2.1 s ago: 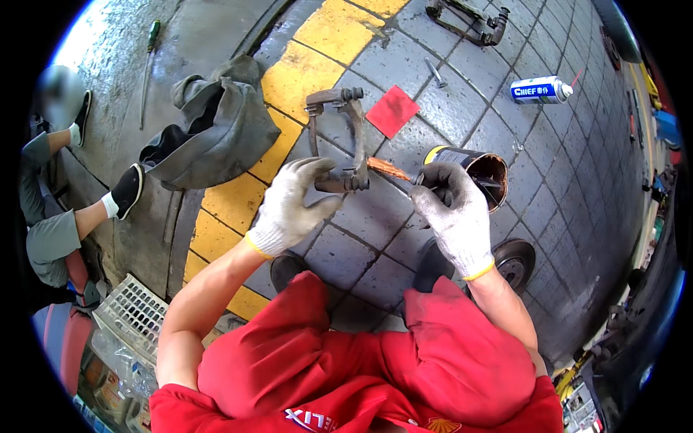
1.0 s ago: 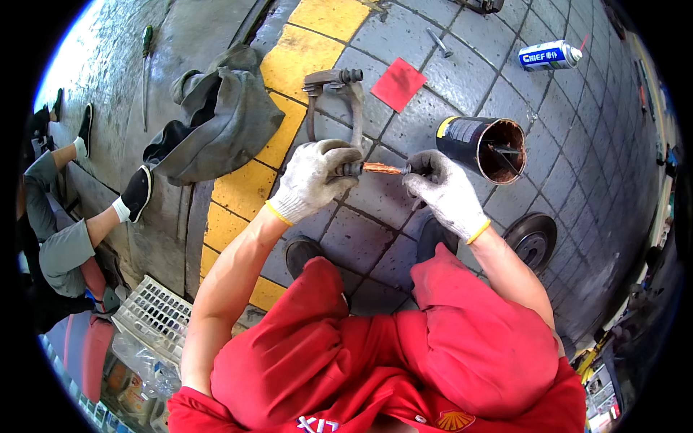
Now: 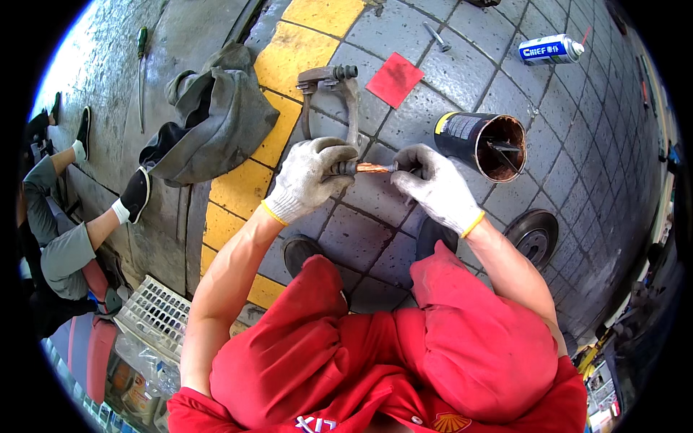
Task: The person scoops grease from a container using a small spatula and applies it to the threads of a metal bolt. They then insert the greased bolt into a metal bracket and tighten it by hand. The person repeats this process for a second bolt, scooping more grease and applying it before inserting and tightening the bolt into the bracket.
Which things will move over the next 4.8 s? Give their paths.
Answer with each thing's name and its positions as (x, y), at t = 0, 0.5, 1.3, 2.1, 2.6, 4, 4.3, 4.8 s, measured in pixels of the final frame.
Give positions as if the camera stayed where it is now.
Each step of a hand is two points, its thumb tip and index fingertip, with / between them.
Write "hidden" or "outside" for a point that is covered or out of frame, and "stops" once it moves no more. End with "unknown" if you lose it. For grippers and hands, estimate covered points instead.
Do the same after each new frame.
greased guide pin bolt: (375, 168) (371, 168) (367, 169) (365, 170) (365, 171) (361, 168) (357, 166) (365, 161)
left hand: (345, 184)/(351, 153) (345, 184)/(350, 153) (346, 184)/(350, 150) (349, 185)/(354, 149) (349, 186)/(354, 149) (347, 183)/(354, 144) (344, 181)/(350, 142) (343, 177)/(335, 147)
right hand: (396, 179)/(397, 168) (387, 179)/(388, 168) (381, 180)/(382, 168) (374, 178)/(374, 168) (369, 177)/(376, 173) (365, 176)/(369, 166) (356, 166)/(360, 170) (384, 144)/(377, 149)

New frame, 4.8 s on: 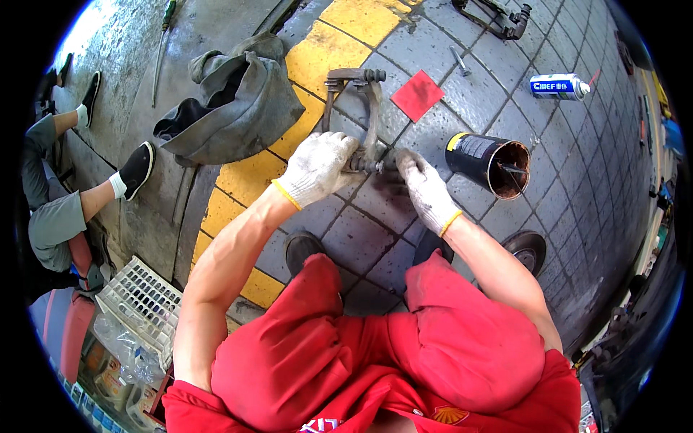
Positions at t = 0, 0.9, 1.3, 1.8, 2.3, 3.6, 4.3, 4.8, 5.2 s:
metal brake caliper bracket: (361, 110) (354, 190) (343, 186) (342, 185) (344, 183) (360, 197) (358, 194) (355, 188) (355, 179)
greased guide pin bolt: (379, 167) (389, 202) (395, 225) (393, 222) (387, 216) (394, 236) (387, 233) (382, 235) (381, 222)
left hand: (356, 179)/(352, 150) (388, 254)/(371, 226) (388, 256)/(365, 237) (389, 253)/(363, 236) (388, 251)/(364, 234) (375, 261)/(364, 231) (371, 259)/(365, 222) (371, 254)/(368, 222) (368, 248)/(366, 215)
right hand: (400, 154)/(390, 158) (407, 151)/(374, 165) (385, 168)/(352, 177) (382, 164)/(354, 176) (376, 187)/(350, 185) (413, 207)/(402, 217) (391, 244)/(391, 226) (386, 229)/(388, 234) (383, 219)/(384, 228)

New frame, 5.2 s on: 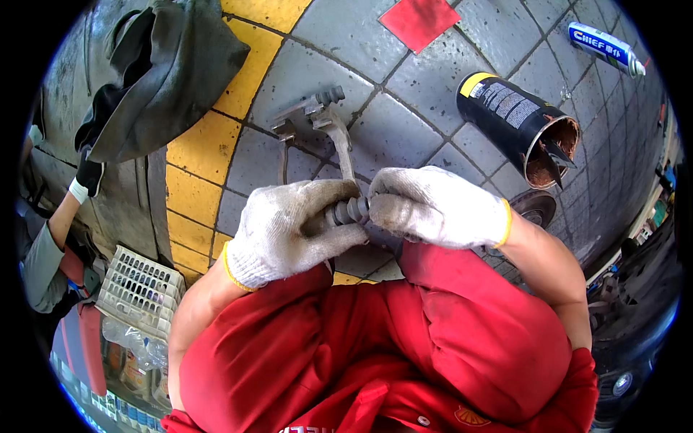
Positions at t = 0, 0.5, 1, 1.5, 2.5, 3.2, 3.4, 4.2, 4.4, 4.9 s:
metal brake caliper bracket: (330, 141) (330, 226) (327, 266) (331, 275) (290, 262) (316, 254) (312, 251) (329, 186) (313, 169) (376, 306)
greased guide pin bolt: (367, 208) (368, 269) (369, 295) (370, 298) (390, 263) (383, 237) (386, 236) (405, 196) (410, 178) (415, 164)
left hand: (352, 237)/(347, 191) (337, 293)/(336, 255) (337, 316)/(340, 279) (336, 318)/(339, 285) (291, 288)/(287, 257) (260, 305)/(266, 261) (251, 302)/(257, 261) (279, 244)/(282, 202) (291, 223)/(293, 192) (349, 246)/(341, 185)
right hand: (370, 212)/(372, 210) (369, 289)/(370, 264) (369, 310)/(371, 299) (373, 314)/(380, 302) (425, 272)/(420, 273) (417, 253)/(414, 250) (420, 253)/(414, 246) (440, 225)/(428, 220) (442, 209)/(429, 207) (455, 215)/(403, 204)

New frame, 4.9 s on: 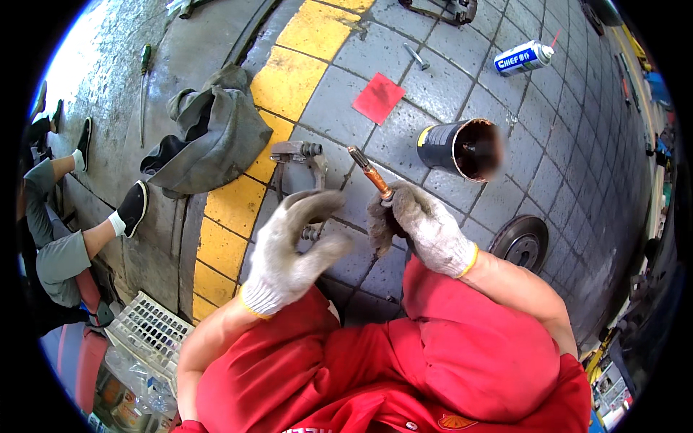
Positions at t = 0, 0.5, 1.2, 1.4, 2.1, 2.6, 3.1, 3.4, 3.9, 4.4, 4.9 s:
greased guide pin bolt: (370, 173) (361, 212) (355, 206) (362, 187) (419, 144) (437, 130) (448, 131) (454, 142) (471, 148) (480, 166) (472, 130)
flat black grease spatula: (474, 149) (474, 149) (474, 149) (474, 149) (477, 152) (506, 155) (553, 159) (537, 163) (534, 158) (523, 156) (544, 148)
left hand: (339, 243)/(332, 201) (378, 253)/(378, 208) (375, 245)/(373, 200) (378, 226)/(370, 194) (393, 167)/(383, 140) (402, 149)/(393, 125) (416, 152)/(404, 130) (426, 158)/(415, 137) (436, 163)/(431, 136) (441, 176)/(446, 147) (458, 149)/(437, 145)
right hand: (399, 195)/(374, 209) (380, 226)/(355, 229) (375, 222)/(349, 235) (389, 223)/(358, 228) (482, 169)/(488, 148) (532, 162)/(537, 157) (601, 183)/(600, 174) (590, 181)/(589, 174) (582, 173)/(579, 169) (577, 169)/(572, 160) (594, 173)/(589, 164)

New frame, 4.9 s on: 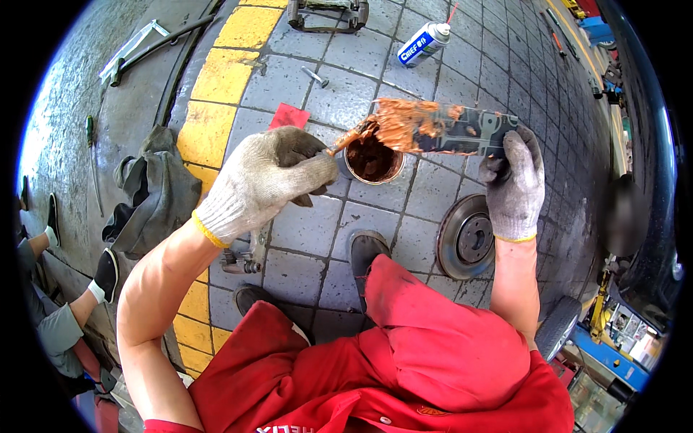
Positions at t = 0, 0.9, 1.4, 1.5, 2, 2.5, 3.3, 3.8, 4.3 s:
greased guide pin bolt: (349, 139) (350, 130) (347, 135) (347, 138) (347, 144) (361, 142) (360, 149) (356, 155) (360, 149)
flat black grease spatula: (446, 128) (457, 125) (459, 129) (448, 139) (443, 151) (449, 142) (460, 140) (448, 156) (457, 143)
left hand: (332, 163)/(323, 162) (326, 163)/(314, 145) (321, 166)/(308, 152) (321, 169)/(309, 153) (321, 167)/(318, 146) (313, 181)/(339, 157) (318, 194)/(348, 172) (319, 196)/(353, 176) (317, 196)/(347, 172)
right hand: (510, 135)/(505, 127) (508, 139)/(500, 134) (519, 145)/(518, 139) (516, 151)/(516, 144) (510, 157)/(512, 149) (505, 150)/(508, 142) (509, 157)/(517, 150) (503, 172)/(514, 167) (505, 165)/(518, 155)

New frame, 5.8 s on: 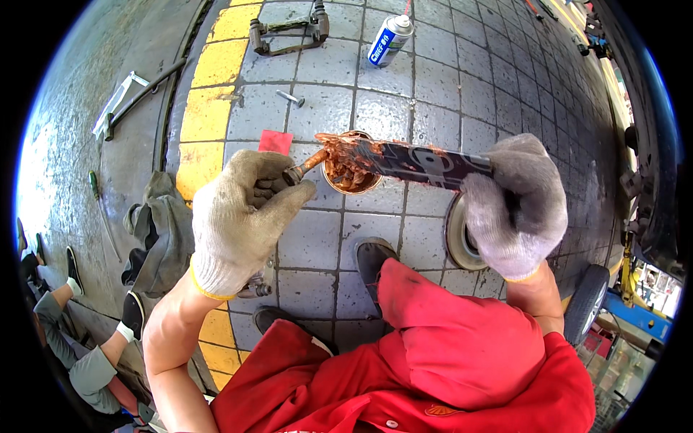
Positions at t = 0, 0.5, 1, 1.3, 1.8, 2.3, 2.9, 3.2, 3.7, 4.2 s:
greased guide pin bolt: (312, 162) (312, 155) (309, 161) (308, 161) (318, 153) (312, 138) (316, 158) (316, 148) (318, 170) (326, 187)
flat black grease spatula: (406, 161) (406, 159) (371, 163) (365, 167) (382, 143) (397, 137) (387, 144) (408, 126) (423, 116) (419, 125)
left hand: (305, 189)/(285, 170) (303, 183)/(278, 174) (303, 179)/(284, 173) (306, 179)/(285, 174) (303, 183)/(284, 171) (297, 176)/(275, 158) (295, 193)/(281, 162) (287, 191)/(278, 168) (270, 208)/(281, 198) (276, 207)/(278, 205)
right hand: (471, 174)/(484, 166) (459, 186)/(465, 178) (437, 228)/(445, 190) (440, 231)/(441, 202) (447, 193)/(454, 176) (476, 137)/(481, 130) (466, 124)/(457, 127) (467, 124)/(464, 132) (494, 107)/(485, 110) (486, 103)/(475, 103)

